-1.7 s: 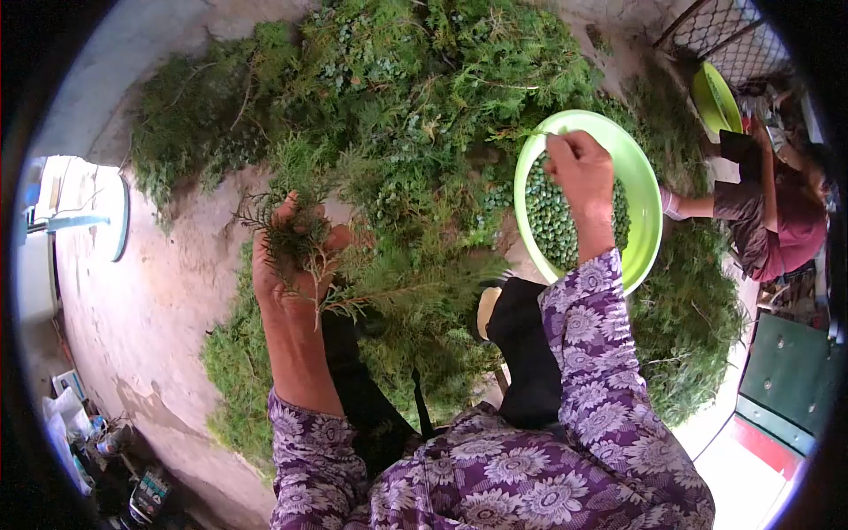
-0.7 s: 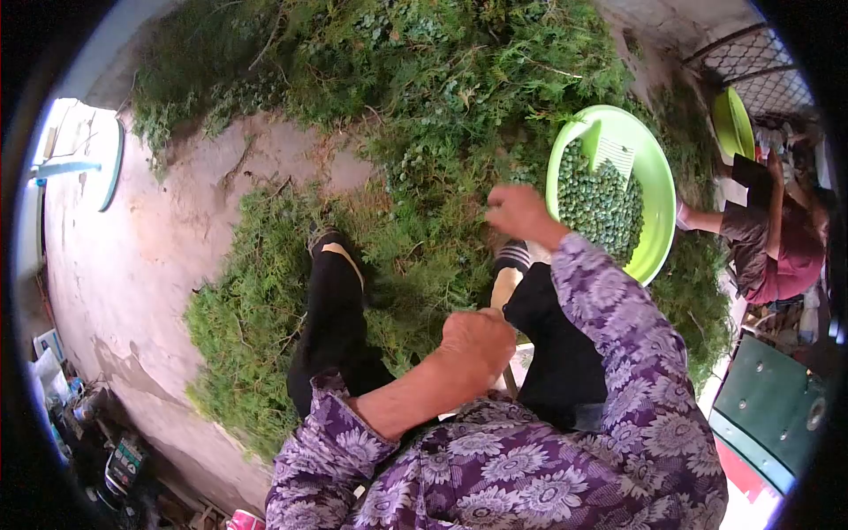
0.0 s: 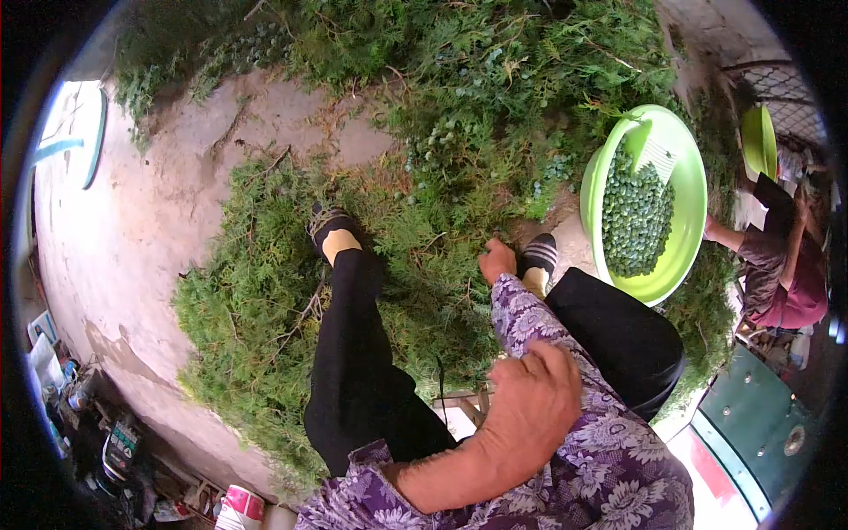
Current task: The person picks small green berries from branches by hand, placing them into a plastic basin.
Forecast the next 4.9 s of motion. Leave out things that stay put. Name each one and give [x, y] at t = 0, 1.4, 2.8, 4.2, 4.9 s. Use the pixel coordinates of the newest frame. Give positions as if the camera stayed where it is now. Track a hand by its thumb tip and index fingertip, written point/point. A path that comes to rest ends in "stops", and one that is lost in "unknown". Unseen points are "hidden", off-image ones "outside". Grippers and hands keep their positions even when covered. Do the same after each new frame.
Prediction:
left hand: [545, 383]/[546, 356] [553, 399]/[562, 360] [558, 397]/[549, 362] [542, 391]/[546, 354] [554, 395]/[552, 359]
right hand: [483, 256]/[489, 247] [414, 371]/[422, 360] [416, 310]/[429, 282] [475, 226]/[484, 220] [476, 244]/[473, 235]

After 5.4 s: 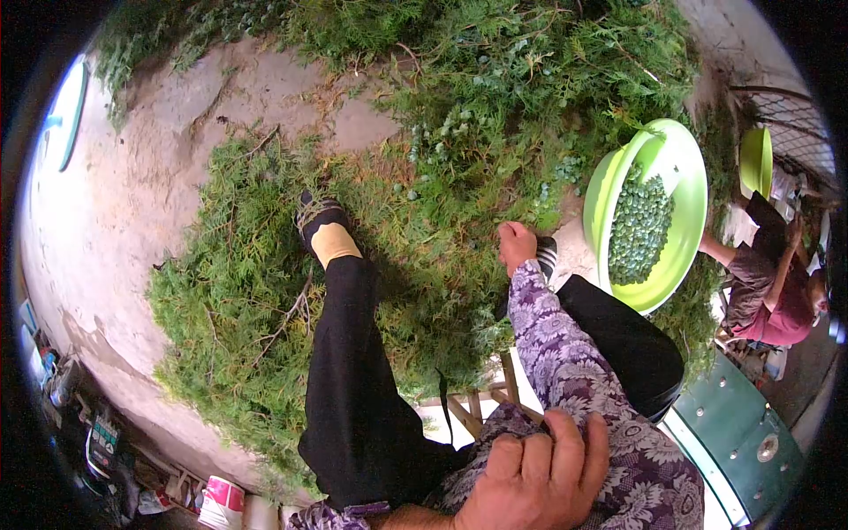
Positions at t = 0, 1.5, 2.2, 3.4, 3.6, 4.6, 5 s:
leafy cypress branch with berries: hidden hidden [467, 217] [699, 182] [703, 182] [707, 180] [700, 184]
left hand: [578, 455]/[588, 420] [577, 454]/[583, 420] [537, 409]/[550, 367] [722, 219]/[692, 189] [717, 216]/[686, 193] [722, 246]/[678, 199] [711, 242]/[676, 213]
right hand: [501, 227]/[500, 224] [485, 180]/[495, 176] [499, 213]/[504, 205] [772, 308]/[769, 285] [778, 337]/[778, 316] [717, 320]/[734, 289] [721, 304]/[725, 278]

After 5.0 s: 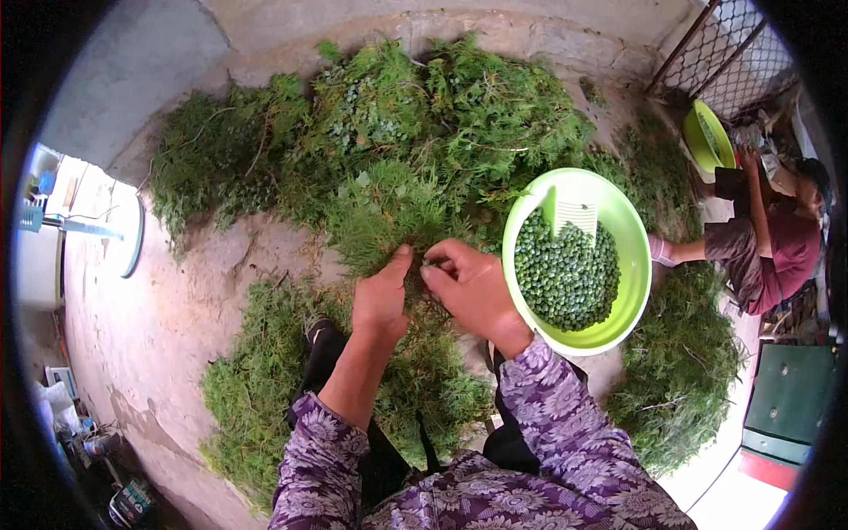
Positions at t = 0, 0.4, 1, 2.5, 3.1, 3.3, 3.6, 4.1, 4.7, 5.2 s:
leafy cypress branch with berries: [386, 225] [397, 223] [408, 229] [421, 239] [403, 228] [401, 227] [413, 231] [430, 240] [424, 249] [425, 253]
handful of small green berries: [428, 264] [500, 247] hidden hidden [499, 253] hidden hidden hidden hidden hidden
left hand: [403, 245]/[406, 244] [418, 258]/[421, 256] [416, 259]/[418, 252] [433, 270]/[433, 270] [401, 259]/[410, 261] [402, 255]/[408, 257] [419, 261]/[421, 262] [443, 270]/[444, 269] [431, 278]/[430, 277] [441, 283]/[439, 289]
right hand: [427, 270]/[434, 256] [502, 225]/[487, 215] [487, 231]/[485, 225] [466, 248]/[471, 244] [492, 230]/[484, 225] [470, 241]/[461, 240] [458, 249]/[460, 247] [483, 244]/[485, 246] [598, 233]/[602, 223] [485, 246]/[487, 221]

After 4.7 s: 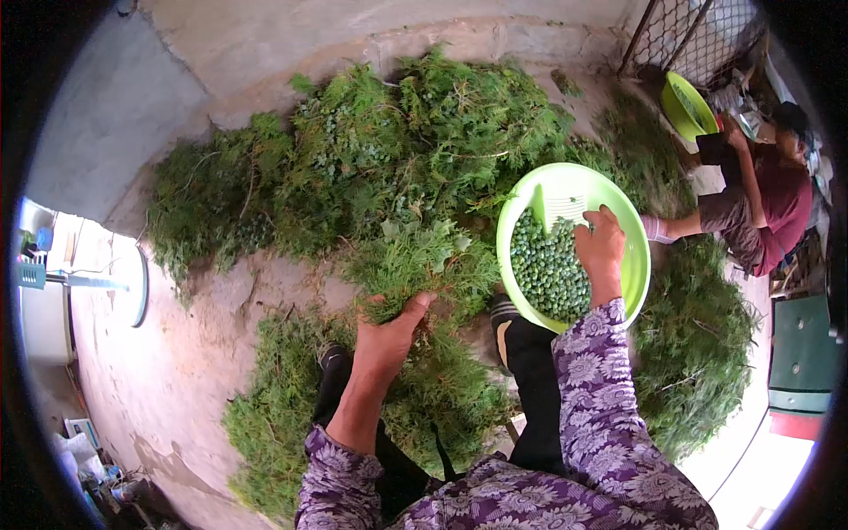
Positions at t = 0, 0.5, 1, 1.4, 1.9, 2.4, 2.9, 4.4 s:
leafy cypress branch with berries: [413, 268] [416, 271] [420, 272] [418, 274] [435, 284] [434, 284] [434, 284] [394, 305]
handful of small green berries: hidden hidden hidden [469, 248] [496, 231] hidden hidden hidden
left hand: [424, 295]/[424, 294] [434, 298]/[433, 304] [432, 292]/[427, 284] [430, 289]/[431, 288] [428, 298]/[429, 294] [432, 303]/[436, 294] [431, 301]/[433, 301] [393, 321]/[412, 338]
right hand: [584, 225]/[587, 214] [471, 257]/[470, 232] [475, 258]/[476, 240] [471, 255]/[474, 239] [502, 220]/[493, 215] [467, 268]/[459, 259] [477, 238]/[473, 236] [477, 230]/[475, 234]

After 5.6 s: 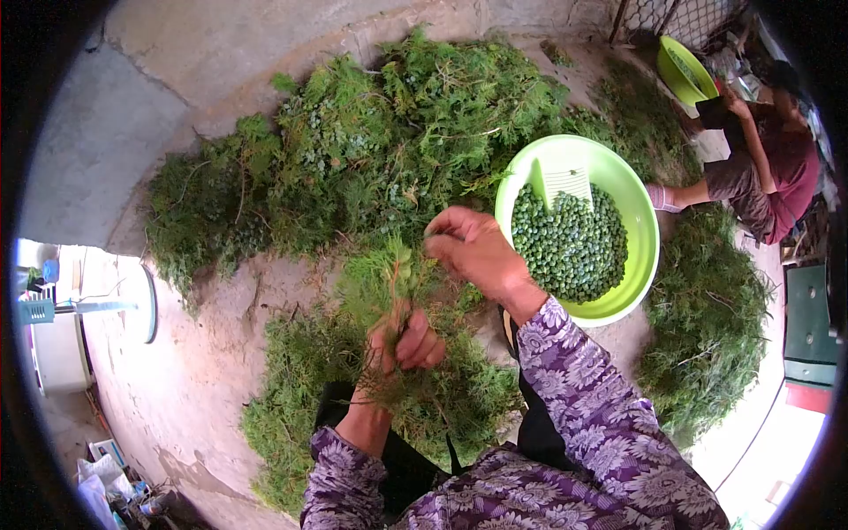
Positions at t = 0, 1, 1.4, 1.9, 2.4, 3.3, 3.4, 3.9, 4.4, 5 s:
leafy cypress branch with berries: [390, 302] [387, 302] [392, 301] [401, 302] [390, 295] [383, 271] [383, 271] [386, 271] [403, 281] [404, 285]
left hand: [388, 310]/[411, 330] [400, 297]/[425, 313] [409, 299]/[426, 315] [402, 302]/[426, 319] [391, 299]/[419, 311] [414, 293]/[409, 285] [413, 294]/[405, 283] [411, 296]/[403, 285] [429, 310]/[425, 297] [424, 303]/[418, 291]
right hand: [438, 234]/[436, 224] [422, 285]/[415, 267] [428, 286]/[427, 269] [460, 228]/[454, 217] [445, 241]/[429, 236] [430, 294]/[409, 266] [429, 295]/[413, 271] [454, 230]/[445, 228] [425, 277]/[417, 244] [441, 274]/[428, 250]

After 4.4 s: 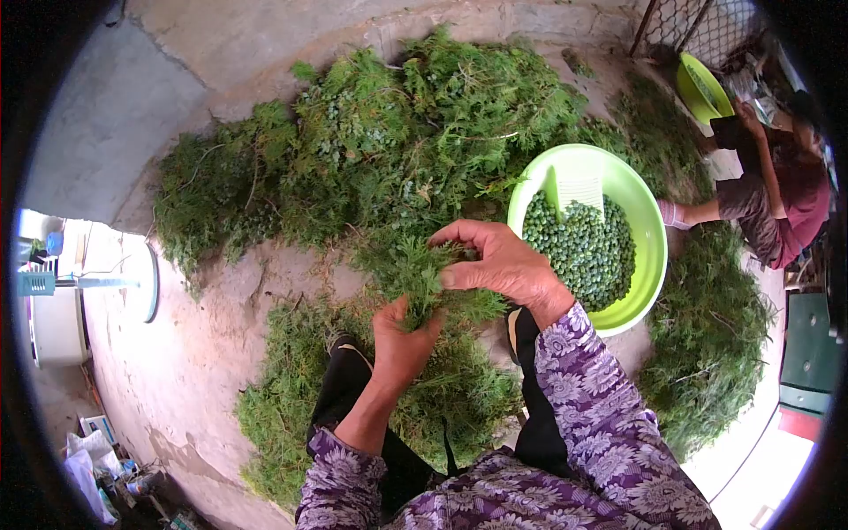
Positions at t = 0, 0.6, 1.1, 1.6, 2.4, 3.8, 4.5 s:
leafy cypress branch with berries: [416, 278] [417, 282] [410, 279] [415, 283] [412, 283] [409, 278] [399, 278]
left hand: [440, 310]/[437, 296] [437, 302]/[431, 290] [430, 296]/[426, 295] [429, 305]/[426, 304] [432, 306]/[427, 301] [433, 298]/[430, 299] [416, 296]/[414, 298]
right hand: [442, 276]/[435, 242] [457, 275]/[445, 250] [450, 246]/[448, 242] [472, 233]/[461, 221] [449, 273]/[447, 256] [437, 274]/[438, 260] [462, 236]/[453, 231]

